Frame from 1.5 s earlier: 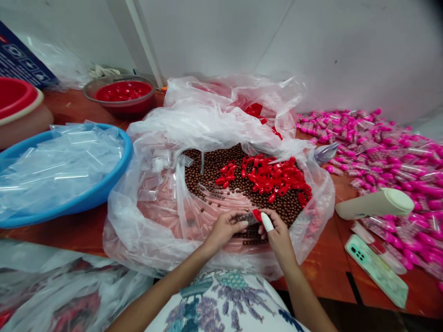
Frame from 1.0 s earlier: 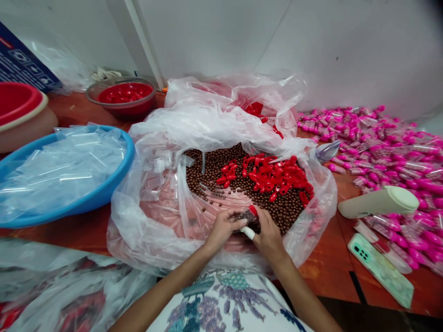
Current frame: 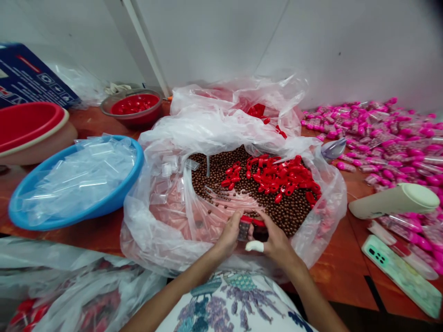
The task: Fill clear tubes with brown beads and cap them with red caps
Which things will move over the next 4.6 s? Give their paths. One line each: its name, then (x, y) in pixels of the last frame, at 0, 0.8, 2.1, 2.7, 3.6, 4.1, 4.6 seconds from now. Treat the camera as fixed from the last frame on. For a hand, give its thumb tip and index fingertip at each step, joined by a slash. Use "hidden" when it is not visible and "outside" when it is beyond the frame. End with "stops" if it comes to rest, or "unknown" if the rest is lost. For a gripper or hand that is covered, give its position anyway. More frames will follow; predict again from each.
clear plastic tube: (244, 231) (243, 238) (221, 245) stops
red cap: (247, 219) (245, 226) (221, 231) (221, 231) (221, 231) hidden hidden
clear plastic tube: hidden hidden (201, 184) (231, 184) (243, 208) (246, 212) (246, 215)
red cap: hidden hidden hidden (260, 210) (254, 202) (261, 205) (253, 210)
left hand: (243, 210)/(253, 213) (242, 216)/(250, 219) (205, 185)/(207, 179) (234, 184)/(237, 180) (249, 213)/(249, 204) (247, 216)/(247, 207) (250, 221)/(249, 210)
right hand: (253, 238)/(254, 216) (245, 241)/(244, 219) (231, 189)/(222, 183) (266, 217)/(263, 206) (259, 208)/(255, 199) (262, 211)/(258, 200) (250, 224)/(251, 205)

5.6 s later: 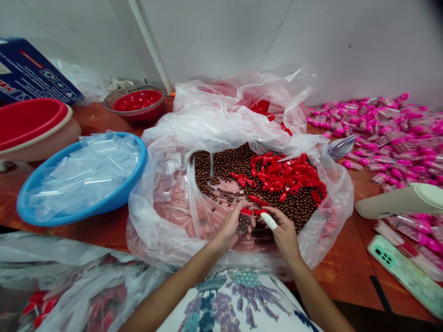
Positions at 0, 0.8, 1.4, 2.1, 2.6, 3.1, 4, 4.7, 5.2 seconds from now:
clear plastic tube: (244, 223) (243, 234) (233, 235) (218, 245) stops
red cap: (246, 212) (244, 222) (238, 224) (218, 231) stops
clear plastic tube: hidden hidden hidden hidden (205, 175) (230, 180) (258, 208) (250, 210) (254, 217)
red cap: hidden hidden (253, 203) (253, 203) (251, 201) (257, 207) (277, 209) (274, 214) (261, 210)
left hand: (243, 202)/(254, 204) (244, 211)/(251, 208) (238, 218)/(247, 221) (169, 188)/(172, 181) (209, 176)/(208, 170) (233, 177)/(230, 175) (257, 205)/(255, 202) (250, 218)/(250, 208) (255, 224)/(254, 215)
right hand: (265, 216)/(262, 209) (244, 238)/(245, 215) (243, 236)/(242, 217) (244, 234)/(234, 224) (266, 211)/(257, 199) (269, 223)/(261, 208) (277, 212)/(276, 206) (275, 218)/(278, 211) (265, 214)/(265, 207)

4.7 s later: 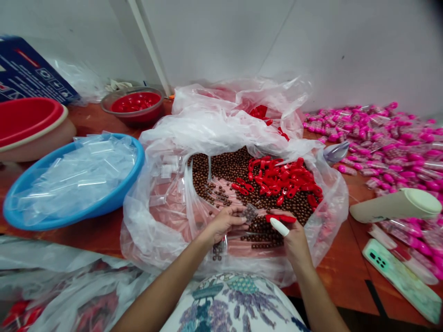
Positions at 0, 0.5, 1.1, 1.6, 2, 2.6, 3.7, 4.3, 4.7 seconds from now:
clear plastic tube: (247, 214) (251, 220) (254, 222) (253, 223) (251, 226) (248, 228) (242, 229) stops
red cap: (272, 219) (259, 214) (256, 213) (257, 216) (257, 219) (252, 221) (248, 223) (248, 224) (245, 222)
left hand: (248, 222)/(247, 211) (253, 228)/(251, 218) (254, 228)/(249, 219) (255, 230)/(250, 222) (248, 213)/(257, 219) (244, 208)/(254, 233) (237, 207)/(249, 232) (242, 208)/(256, 228) (243, 209)/(250, 228)
right hand: (273, 222)/(276, 215) (263, 218)/(262, 211) (252, 231)/(256, 207) (254, 231)/(255, 210) (249, 235)/(253, 213) (249, 237)/(249, 212) (261, 227)/(250, 217) (257, 231)/(252, 217) (243, 240)/(247, 216)

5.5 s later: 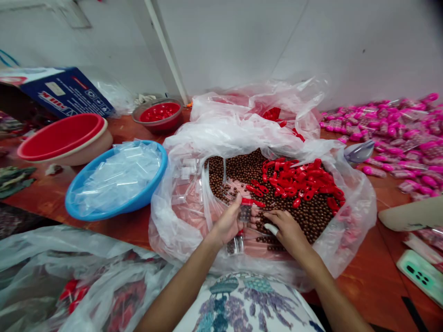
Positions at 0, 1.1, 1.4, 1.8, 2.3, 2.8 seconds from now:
clear plastic tube: (244, 213) (261, 230) (262, 231) (263, 230) (259, 226) (260, 232)
red cap: (247, 201) (267, 220) (269, 223) (269, 221) (265, 215) (263, 219)
left hand: (240, 195)/(256, 209) (264, 215)/(269, 221) (265, 216)/(270, 224) (263, 212)/(274, 226) (257, 209)/(270, 221) (254, 207)/(271, 230)
right hand: (271, 223)/(263, 215) (273, 223)/(262, 213) (271, 218)/(268, 211) (274, 217)/(266, 212) (284, 224)/(278, 215) (260, 239)/(264, 212)

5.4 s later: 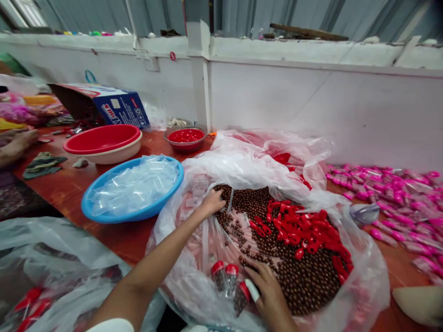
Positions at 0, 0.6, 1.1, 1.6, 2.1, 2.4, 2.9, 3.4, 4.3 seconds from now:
clear plastic tube: hidden (238, 230) (241, 240) (239, 243) (251, 250) (251, 251) (266, 259) (281, 267) (278, 261)
left hand: (227, 203)/(224, 191) (243, 233)/(245, 222) (236, 242)/(235, 234) (240, 246)/(245, 241) (252, 250)/(255, 246) (251, 250)/(254, 247) (270, 258)/(271, 256) (284, 268)/(286, 263) (280, 271)/(280, 259)
right hand: (253, 285)/(243, 269) (265, 281)/(253, 265) (260, 258)/(253, 245) (286, 251)/(278, 235) (306, 291)/(296, 272) (306, 292)/(296, 274) (309, 291)/(297, 272) (321, 295)/(311, 273) (297, 249)/(301, 243)

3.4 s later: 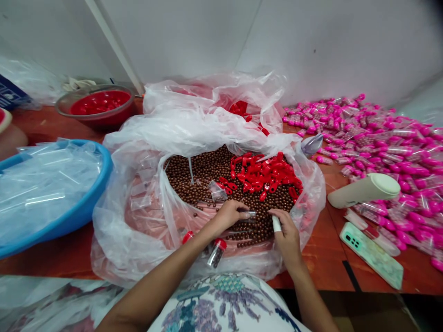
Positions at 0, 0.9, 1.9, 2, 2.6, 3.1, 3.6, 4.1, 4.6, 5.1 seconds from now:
clear plastic tube: (246, 216) (239, 216) (229, 225) (229, 226) (233, 238) (219, 238) (222, 236) (222, 244) (204, 248) (201, 258)
red cap: hidden (263, 195) (239, 220) (237, 218) (237, 224) (224, 224) (225, 225) (223, 230) (206, 235) (201, 242)
left hand: (249, 216)/(251, 211) (240, 225)/(242, 212) (231, 231)/(234, 220) (231, 229)/(234, 220) (233, 237)/(234, 231) (217, 216)/(228, 216) (214, 215)/(232, 213) (219, 222)/(228, 213) (213, 200)/(216, 192) (211, 205)/(215, 199)
right hand: (278, 224)/(270, 212) (258, 196)/(261, 190) (245, 228)/(239, 213) (245, 230)/(237, 213) (231, 245)/(236, 223) (241, 233)/(242, 224) (222, 245)/(229, 214) (223, 246)/(221, 224) (203, 262)/(207, 229) (201, 272)/(201, 240)

